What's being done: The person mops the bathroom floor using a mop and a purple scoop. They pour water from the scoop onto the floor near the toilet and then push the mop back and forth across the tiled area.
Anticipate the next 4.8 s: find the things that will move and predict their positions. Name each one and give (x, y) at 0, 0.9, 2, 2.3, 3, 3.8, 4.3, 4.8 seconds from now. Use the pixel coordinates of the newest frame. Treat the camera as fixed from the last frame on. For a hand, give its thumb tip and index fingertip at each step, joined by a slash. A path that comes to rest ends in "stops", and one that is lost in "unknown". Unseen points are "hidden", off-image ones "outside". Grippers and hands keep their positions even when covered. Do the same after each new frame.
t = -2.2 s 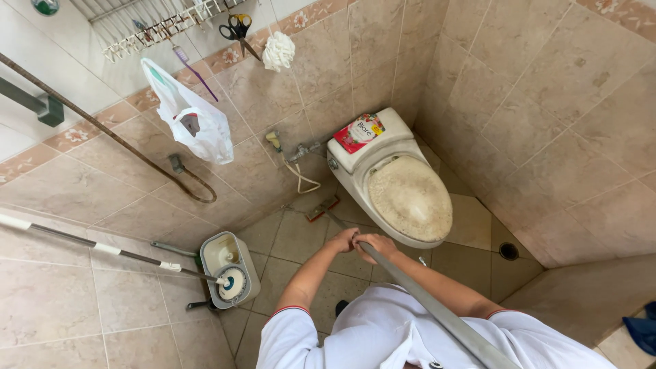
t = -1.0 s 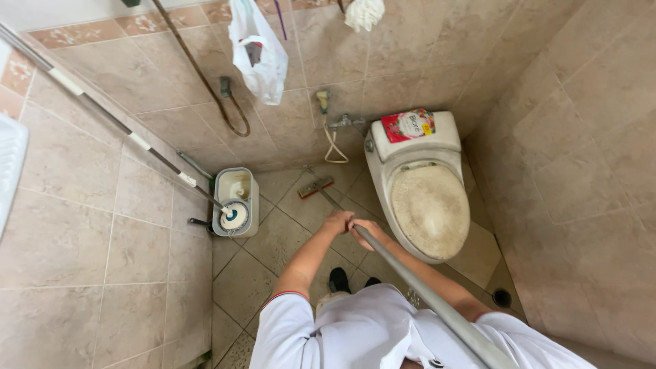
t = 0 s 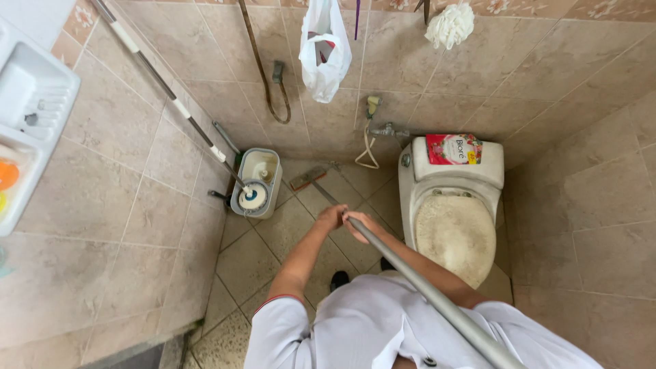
long-handled floor brush with grey pole and orange head: (375, 241) (393, 225) (349, 280) (344, 287) (325, 267) (321, 270) (321, 290) (321, 318)
left hand: (349, 204)/(351, 212) (356, 223)/(353, 215) (311, 286)/(305, 274) (307, 292)/(302, 280) (292, 285)/(288, 279) (300, 302)/(289, 297) (308, 325)/(299, 319) (307, 352)/(301, 343)
right hand: (343, 220)/(340, 222) (362, 230)/(357, 229) (316, 302)/(311, 304) (313, 311)/(311, 314) (298, 299)/(296, 301) (308, 314)/(308, 316) (314, 335)/(317, 335) outside

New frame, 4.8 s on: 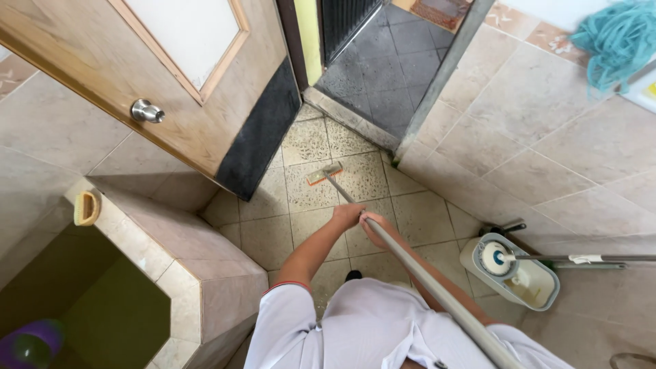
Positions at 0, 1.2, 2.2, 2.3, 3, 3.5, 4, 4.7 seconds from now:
long-handled floor brush with grey pole and orange head: (390, 241) (380, 206) (399, 206) (399, 206) (376, 193) (366, 181) (376, 187) (389, 204)
left hand: (360, 214)/(366, 211) (345, 197)/(347, 191) (362, 200)/(360, 194) (364, 204)/(363, 198) (349, 182)/(351, 176) (342, 166)/(346, 159) (354, 168)/(358, 161) (367, 185)/(370, 177)
right hand: (360, 220)/(360, 222) (346, 200)/(350, 204) (368, 199)/(370, 205) (373, 198)/(377, 205) (348, 172)/(347, 177) (340, 156)/(334, 154) (353, 156)/(350, 152) (370, 174)/(368, 177)

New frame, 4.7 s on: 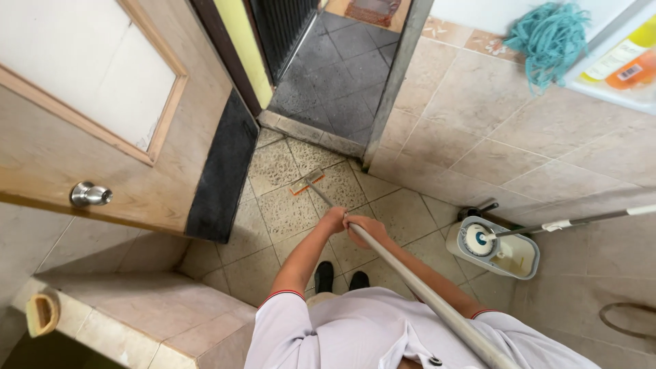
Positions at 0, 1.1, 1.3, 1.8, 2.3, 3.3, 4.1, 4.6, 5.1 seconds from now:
long-handled floor brush with grey pole and orange head: (374, 244) (377, 261) (384, 263) (396, 264) (412, 272) (425, 288) (422, 280) (421, 275) (426, 281)
left hand: (348, 225)/(349, 216) (364, 229)/(372, 223) (372, 231)/(379, 224) (387, 231)/(393, 220) (401, 237)/(412, 225) (442, 254)/(437, 252) (422, 242)/(429, 242) (419, 235)/(425, 232) (411, 242)/(415, 240)
right hand: (347, 226)/(346, 229) (363, 231)/(361, 233) (372, 232)/(369, 232) (387, 229)/(386, 230) (405, 239)/(404, 239) (434, 256)/(431, 255) (431, 243)/(427, 245) (424, 238)/(418, 237) (416, 246)/(413, 246)

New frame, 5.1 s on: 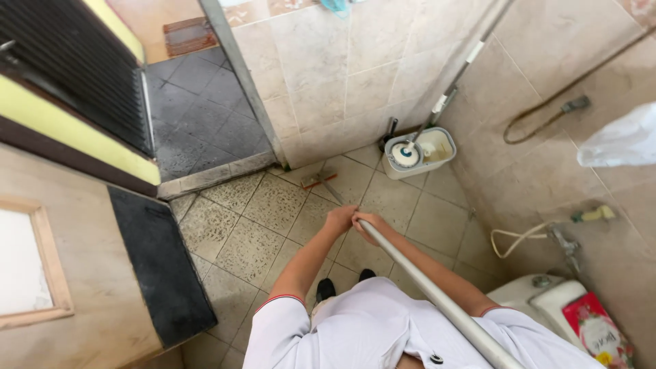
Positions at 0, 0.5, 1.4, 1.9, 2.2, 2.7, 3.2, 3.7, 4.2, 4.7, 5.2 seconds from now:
long-handled floor brush with grey pole and orange head: (383, 242) (373, 236) (329, 237) (302, 243) (302, 244) (310, 242) (322, 244) (331, 250) (331, 267) (333, 288) (332, 299)
left hand: (355, 218)/(358, 214) (343, 215)/(344, 209) (295, 222)/(295, 220) (271, 233)/(269, 233) (273, 238)/(270, 235) (282, 245)/(281, 241) (291, 257)/(288, 249) (298, 269)/(295, 262) (302, 293)/(298, 287) (316, 321)/(310, 315) (322, 319)/(314, 319)
right hand: (353, 222)/(351, 224) (341, 223)/(339, 226) (286, 233)/(287, 236) (259, 249)/(260, 250) (260, 252)/(260, 256) (268, 257)/(271, 258) (287, 263)/(291, 264) (297, 277)/(302, 278) (304, 307)/(309, 307) (322, 334)/(325, 333) (321, 351)/(328, 348)

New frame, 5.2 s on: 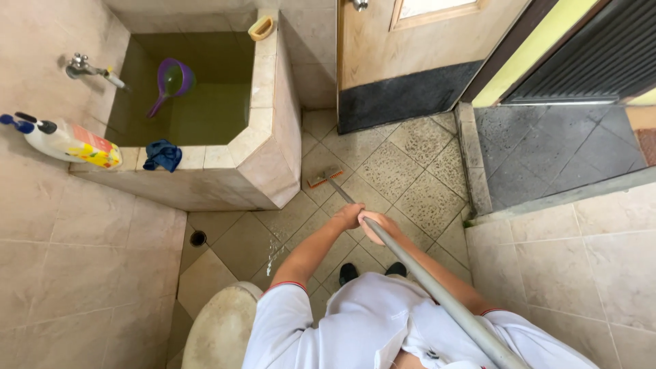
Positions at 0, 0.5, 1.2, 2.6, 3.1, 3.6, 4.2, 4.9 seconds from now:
long-handled floor brush with grey pole and orange head: (387, 240) (388, 225) (419, 227) (428, 232) (424, 228) (427, 221) (427, 233) (412, 242)
left hand: (363, 222)/(364, 215) (364, 202)/(366, 197) (402, 202)/(406, 192) (419, 206)/(425, 204) (421, 205)/(426, 204) (429, 195)/(434, 195) (433, 205)/(438, 206) (428, 223)/(433, 228)
right hand: (361, 220)/(360, 226) (363, 200)/(363, 207) (407, 192)/(405, 204) (430, 189)/(422, 203) (427, 190)/(424, 192) (440, 177)/(436, 183) (444, 193)/(440, 195) (444, 211)/(440, 210)

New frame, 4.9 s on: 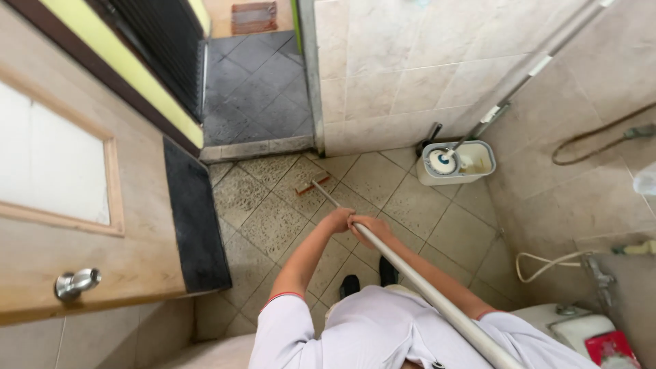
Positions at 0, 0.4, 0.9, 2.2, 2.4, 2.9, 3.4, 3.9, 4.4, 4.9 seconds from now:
long-handled floor brush with grey pole and orange head: (380, 245) (394, 248) (416, 242) (426, 232) (424, 227) (414, 236) (400, 232) (386, 242) (390, 243) (397, 248)
left hand: (354, 225)/(357, 217) (369, 223)/(373, 215) (394, 219)/(398, 210) (408, 204)/(412, 198) (401, 196)/(403, 193) (386, 211)/(389, 205) (373, 212)/(373, 208) (354, 223)/(353, 219) (358, 229)/(357, 224) (364, 231)/(362, 226)
right hand: (350, 226)/(350, 229) (370, 225)/(365, 225) (398, 217)/(395, 219) (413, 203)/(410, 204) (407, 202)/(406, 203) (389, 205)/(389, 214) (368, 210)/(370, 218) (350, 229)/(354, 233) (355, 235)/(359, 236) (367, 237)/(363, 237)

